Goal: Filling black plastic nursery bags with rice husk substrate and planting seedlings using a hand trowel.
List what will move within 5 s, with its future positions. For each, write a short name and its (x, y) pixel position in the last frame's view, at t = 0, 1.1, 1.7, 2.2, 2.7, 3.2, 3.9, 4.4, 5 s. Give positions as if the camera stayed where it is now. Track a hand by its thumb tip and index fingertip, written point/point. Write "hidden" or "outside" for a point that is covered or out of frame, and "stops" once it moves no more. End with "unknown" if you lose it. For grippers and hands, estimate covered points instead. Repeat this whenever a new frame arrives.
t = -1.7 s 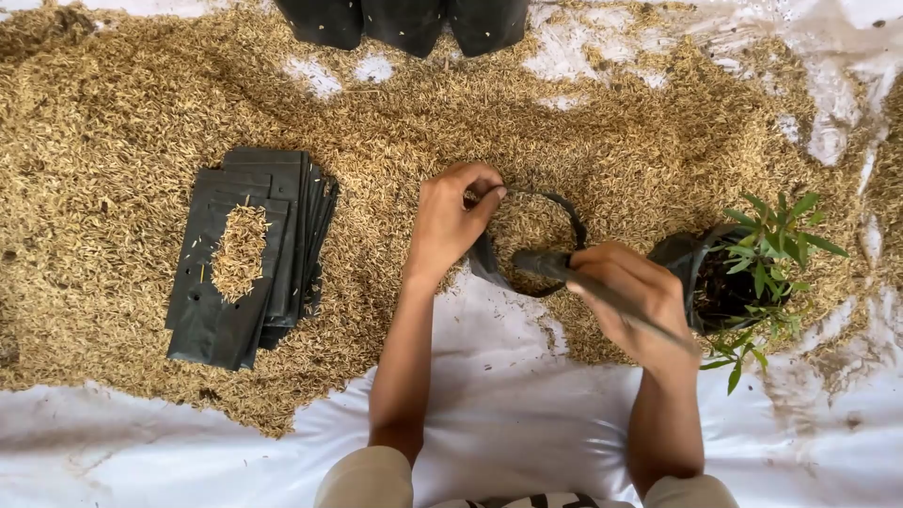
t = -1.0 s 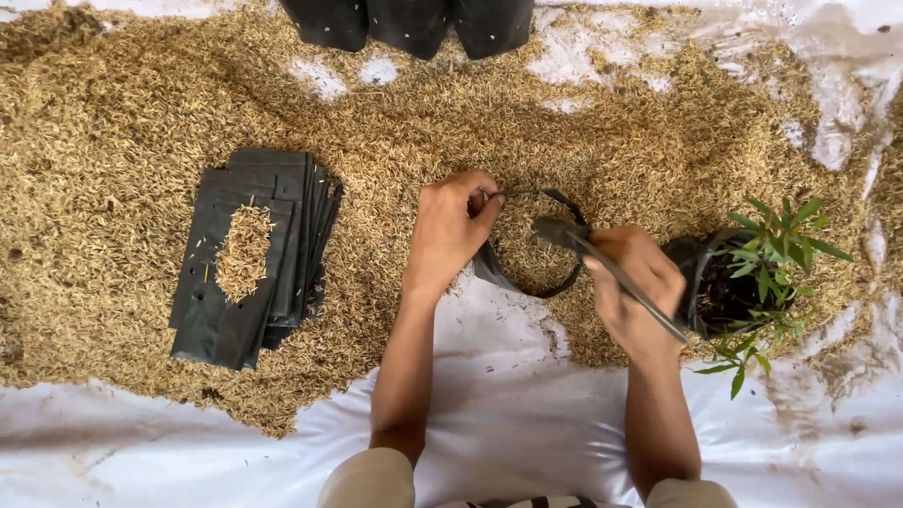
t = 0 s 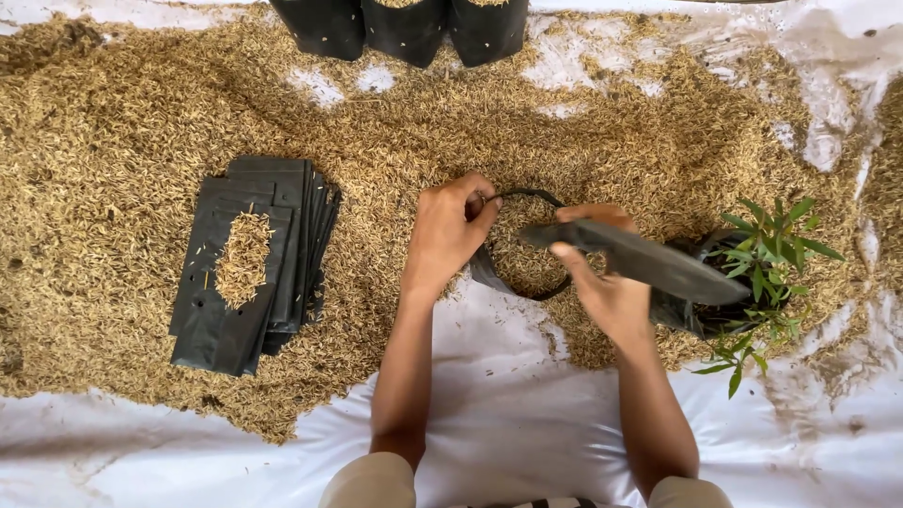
dark hand trowel: (621, 254) (568, 177) (556, 175) (576, 176) (609, 166) (621, 217) (600, 161) (565, 164) (549, 173)
right hand: (550, 236)/(567, 218) (580, 201)/(582, 188) (574, 207)/(578, 177) (618, 177)/(613, 171) (682, 170)/(668, 168) (713, 204)/(705, 210) (625, 172)/(625, 166) (595, 183)/(594, 167) (589, 185)/(584, 174)

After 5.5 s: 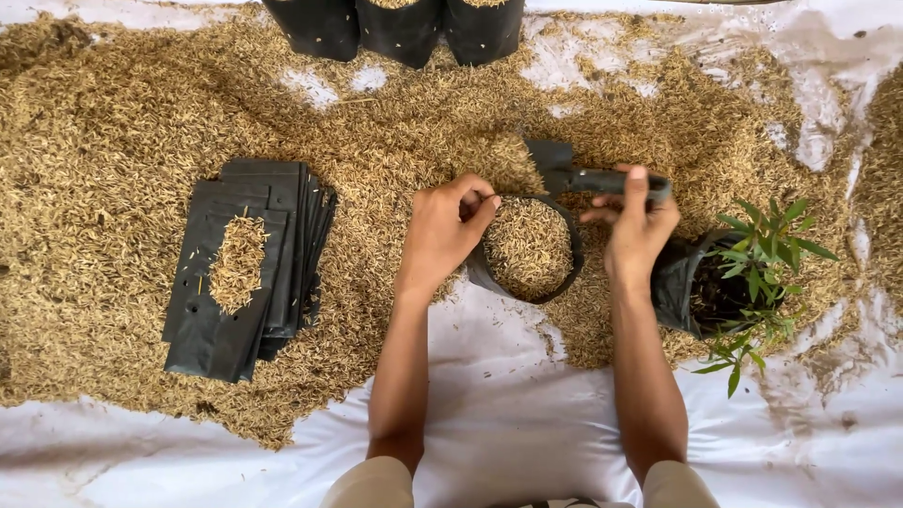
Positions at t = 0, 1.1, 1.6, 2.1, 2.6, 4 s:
dark hand trowel: (570, 176) (611, 234) (666, 204) (601, 127) (580, 102) (654, 214)
right hand: (642, 170)/(620, 168) (721, 218)/(694, 218) (793, 238)/(775, 217) (640, 157)/(640, 142) (615, 121)/(611, 106) (807, 204)/(741, 211)

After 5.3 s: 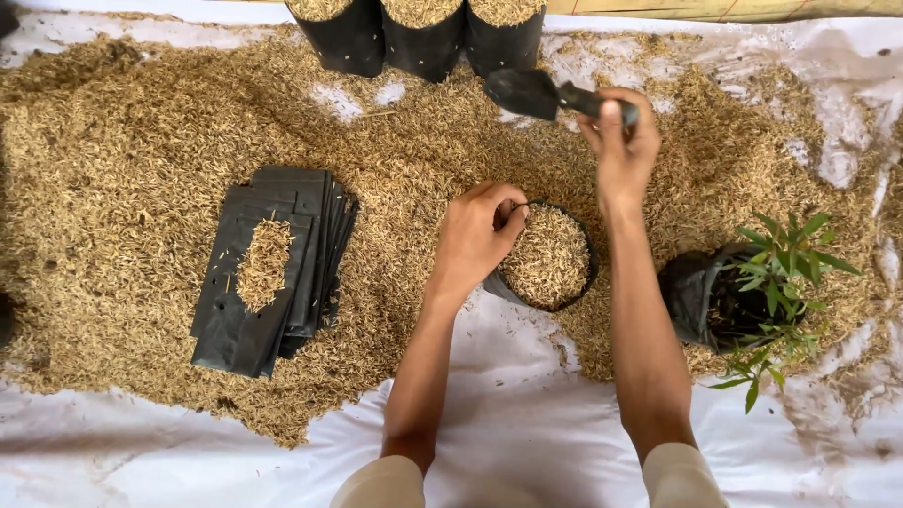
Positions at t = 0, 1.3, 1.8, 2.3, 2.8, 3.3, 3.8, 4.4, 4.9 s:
dark hand trowel: (553, 96) (538, 84) (596, 83) (677, 67) (553, 119) (467, 68) (518, 117) (528, 101) (647, 77)
left hand: (515, 211)/(527, 208) (517, 211)/(529, 206) (519, 210)/(531, 205) (519, 211)/(531, 206) (518, 210)/(530, 205) (516, 211)/(528, 205) (515, 208)/(525, 202) (520, 199)/(519, 193) (507, 179)/(512, 177)
right hand: (604, 103)/(605, 98) (588, 111)/(559, 81) (640, 107)/(616, 87) (705, 89)/(718, 83) (594, 134)/(577, 122) (518, 76)/(500, 44) (549, 130)/(541, 128) (534, 105)/(550, 112) (660, 75)/(678, 68)

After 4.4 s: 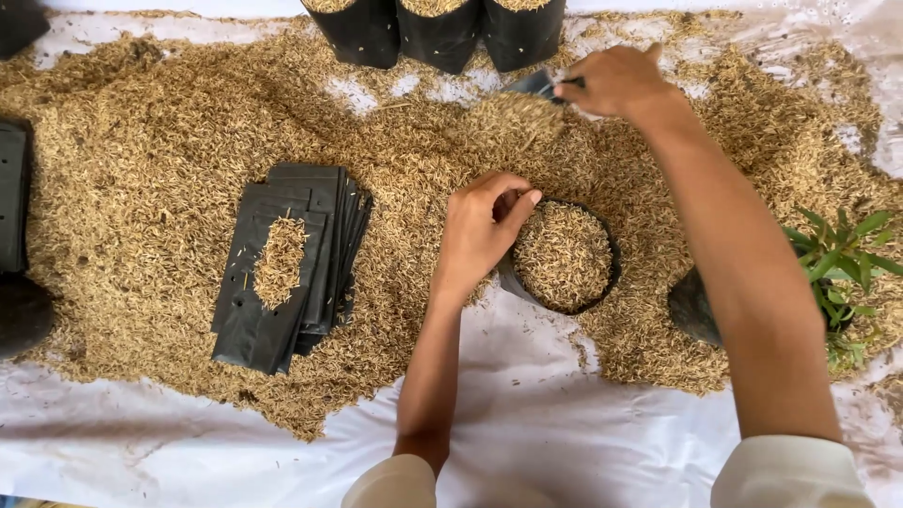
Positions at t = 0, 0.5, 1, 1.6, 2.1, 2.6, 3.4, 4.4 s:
dark hand trowel: (546, 90) (675, 62) (681, 176) (659, 249) (711, 86) (585, 124) (697, 136) (678, 178)
left hand: (534, 196)/(534, 189) (520, 175)/(526, 173) (504, 171)/(563, 180) (509, 177)/(571, 189) (509, 177)/(573, 187) (488, 170)/(535, 150) (509, 175)/(567, 172) (525, 178)/(577, 188)
right hand: (551, 94)/(570, 101) (689, 60)/(710, 51) (699, 181)/(707, 159) (674, 249)/(749, 236) (750, 71)/(782, 67) (598, 125)/(606, 118) (723, 134)/(738, 117) (688, 154)/(780, 157)

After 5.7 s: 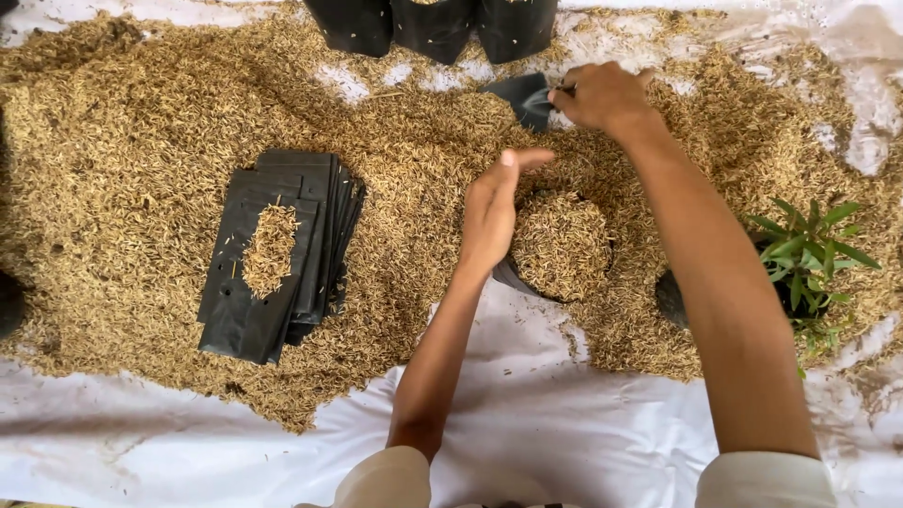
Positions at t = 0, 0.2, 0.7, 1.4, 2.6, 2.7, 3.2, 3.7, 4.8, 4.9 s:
dark hand trowel: (539, 99) (566, 83) (637, 134) (665, 173) (585, 286) (579, 289) (582, 294) (585, 253) (616, 238) (616, 238)
left hand: (509, 159)/(548, 153) (484, 151)/(501, 120) (476, 149)/(499, 120) (492, 160)/(552, 139) (461, 156)/(517, 119) (460, 154)/(516, 120) (466, 154)/(523, 123) (461, 149)/(525, 125) (548, 232)/(568, 187) (551, 233)/(568, 189)
right hand: (548, 99)/(560, 94) (574, 79)/(615, 100) (654, 124)/(665, 112) (684, 184)/(707, 181) (614, 319)/(612, 310) (608, 323)/(607, 314) (616, 327)/(618, 327) (611, 284)/(613, 285) (657, 314)/(662, 298) (711, 320)/(729, 303)

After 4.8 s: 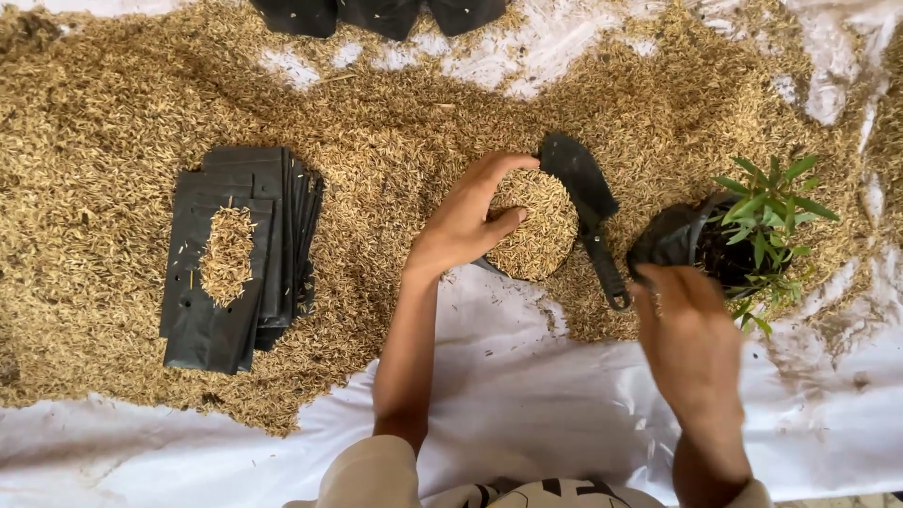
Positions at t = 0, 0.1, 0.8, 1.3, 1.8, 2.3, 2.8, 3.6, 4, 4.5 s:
green leafy seedling: (751, 313) (743, 311) (686, 295) (594, 213) (620, 225) (631, 173) (598, 178) (540, 162) (539, 172) (547, 202)
small thin green sprig: hidden hidden hidden (680, 267) (653, 256) (630, 247) (663, 276) (723, 325) stops
left hand: (520, 213)/(536, 164) (523, 213)/(537, 166) (531, 225)/(527, 219) (592, 234)/(597, 185) (565, 217)/(573, 205) (554, 201)/(561, 187) (551, 194)/(549, 184) (518, 197)/(528, 186) (513, 208)/(524, 197) (515, 217)/(525, 209)
right hand: (634, 287)/(638, 270) (687, 288)/(704, 269) (734, 257)/(741, 253) (640, 245)/(640, 233) (657, 203)/(610, 187) (598, 232)/(593, 224) (744, 275)/(734, 270) (563, 242)/(531, 230) stops

